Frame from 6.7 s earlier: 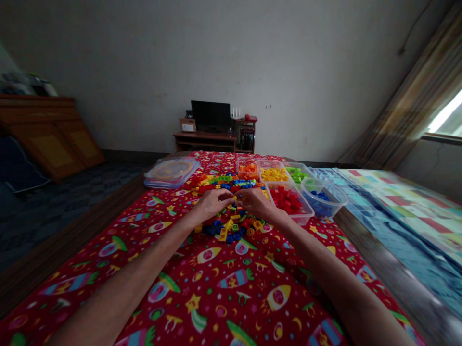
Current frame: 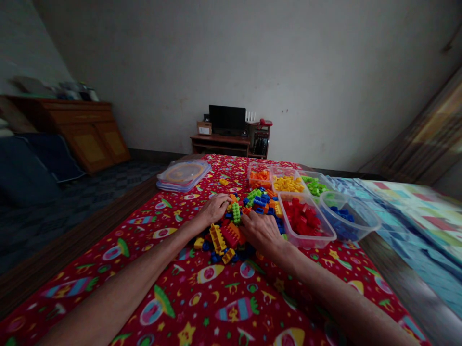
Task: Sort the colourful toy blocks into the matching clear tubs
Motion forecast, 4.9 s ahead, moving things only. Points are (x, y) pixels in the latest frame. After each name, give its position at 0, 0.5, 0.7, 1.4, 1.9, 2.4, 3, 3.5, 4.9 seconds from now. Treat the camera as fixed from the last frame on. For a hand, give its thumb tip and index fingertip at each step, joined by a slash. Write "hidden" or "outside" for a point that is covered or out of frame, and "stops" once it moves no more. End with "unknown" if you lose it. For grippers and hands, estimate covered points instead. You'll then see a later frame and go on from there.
long lime green block: (236, 212) (238, 208) (239, 207) (243, 204) (268, 185) (317, 184) hidden hidden hidden
lime green block cluster: hidden hidden hidden hidden hidden hidden hidden (223, 197) (253, 203)
left hand: (227, 202)/(233, 204) (227, 202)/(233, 204) (227, 202)/(233, 204) (227, 202)/(232, 204) (227, 202)/(232, 204) (226, 202)/(232, 203) (230, 203)/(233, 203) (227, 201)/(231, 196) (246, 202)/(253, 197)
right hand: (244, 226)/(245, 226) (248, 219)/(249, 222) (250, 217)/(251, 221) (254, 208)/(257, 218) (280, 189)/(282, 199) (337, 184)/(330, 182) (272, 202)/(266, 196) (264, 215)/(262, 222) (254, 211)/(252, 211)

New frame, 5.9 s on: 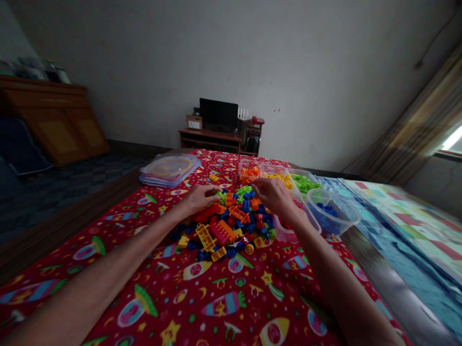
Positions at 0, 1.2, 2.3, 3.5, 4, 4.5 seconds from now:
small lime green block: hidden hidden (223, 199) (246, 197) (277, 180) hidden
left hand: (222, 197)/(222, 193) (214, 190)/(218, 187) (225, 202)/(227, 199) (246, 197)/(244, 183) (230, 202)/(234, 194) (219, 210)/(231, 201)
right hand: (255, 186)/(252, 188) (310, 175)/(308, 173) (264, 186)/(264, 196) (241, 202)/(236, 197) (276, 183)/(274, 183) (308, 171)/(305, 167)

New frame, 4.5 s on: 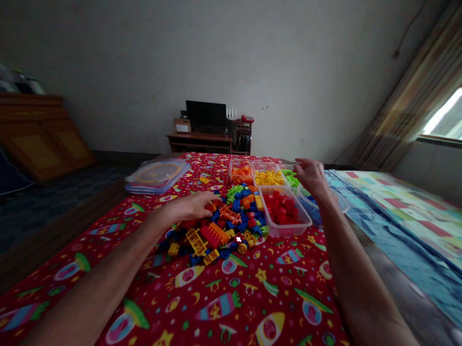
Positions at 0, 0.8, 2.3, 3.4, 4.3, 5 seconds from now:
long orange block: (230, 214) (230, 214) hidden (246, 198) (241, 173) hidden
small orange block: hidden hidden hidden hidden (217, 198) (230, 191)
left hand: (210, 214)/(222, 203) (230, 198)/(229, 184) (225, 213)/(224, 213) (211, 207)/(219, 202) (219, 194)/(216, 197) (228, 188)/(229, 192)
right hand: (296, 166)/(292, 162) (233, 203)/(225, 191) (226, 214)/(231, 212) (252, 200)/(250, 199) (247, 177)/(244, 173) (233, 196)/(235, 198)

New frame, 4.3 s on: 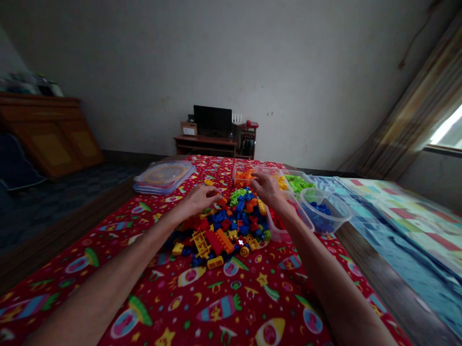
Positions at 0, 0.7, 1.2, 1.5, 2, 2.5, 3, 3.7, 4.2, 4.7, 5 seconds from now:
small orange block: (222, 200) (235, 194) (245, 199) (250, 174) hidden hidden hidden hidden hidden hidden hidden
bunch of orange blocks: hidden hidden hidden hidden hidden hidden (213, 191) (227, 187) (223, 200) (243, 166) (246, 170)
left hand: (223, 197)/(221, 199) (233, 191)/(234, 195) (231, 196)/(231, 199) (228, 195)/(230, 199) (211, 196)/(215, 196) (216, 205)/(216, 206) (219, 196)/(215, 188) (227, 185)/(230, 182) (220, 184)/(228, 184) (218, 180)/(224, 183) (211, 179)/(217, 180)
right hand: (252, 181)/(249, 177) (237, 199)/(239, 201) (247, 201)/(254, 207) (252, 171)/(251, 165) (245, 189)/(241, 192) (247, 208)/(244, 202) (252, 203)/(246, 200) (237, 190)/(226, 180) (228, 201)/(226, 203) (247, 171)/(245, 170) (247, 161)/(246, 162)

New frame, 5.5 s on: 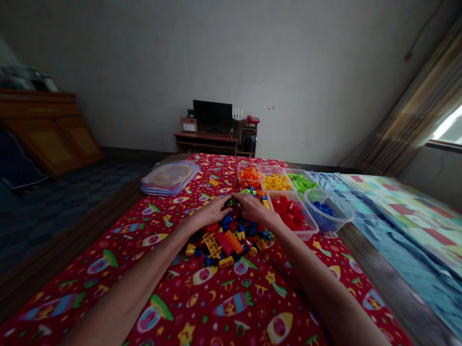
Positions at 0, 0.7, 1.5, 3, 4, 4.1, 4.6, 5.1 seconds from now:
left hand: (232, 209)/(236, 198) (226, 207)/(229, 205) (235, 201)/(235, 196) (229, 203)/(230, 203) (229, 204)/(233, 205) (227, 202)/(231, 200) (210, 179)/(211, 177) (245, 192)/(246, 191)
right hand: (241, 208)/(231, 197) (244, 211)/(238, 205) (236, 207)/(233, 198) (248, 199)/(242, 193) (272, 175)/(269, 173) (241, 192)/(238, 192) (243, 204)/(237, 205) (252, 194)/(248, 194)

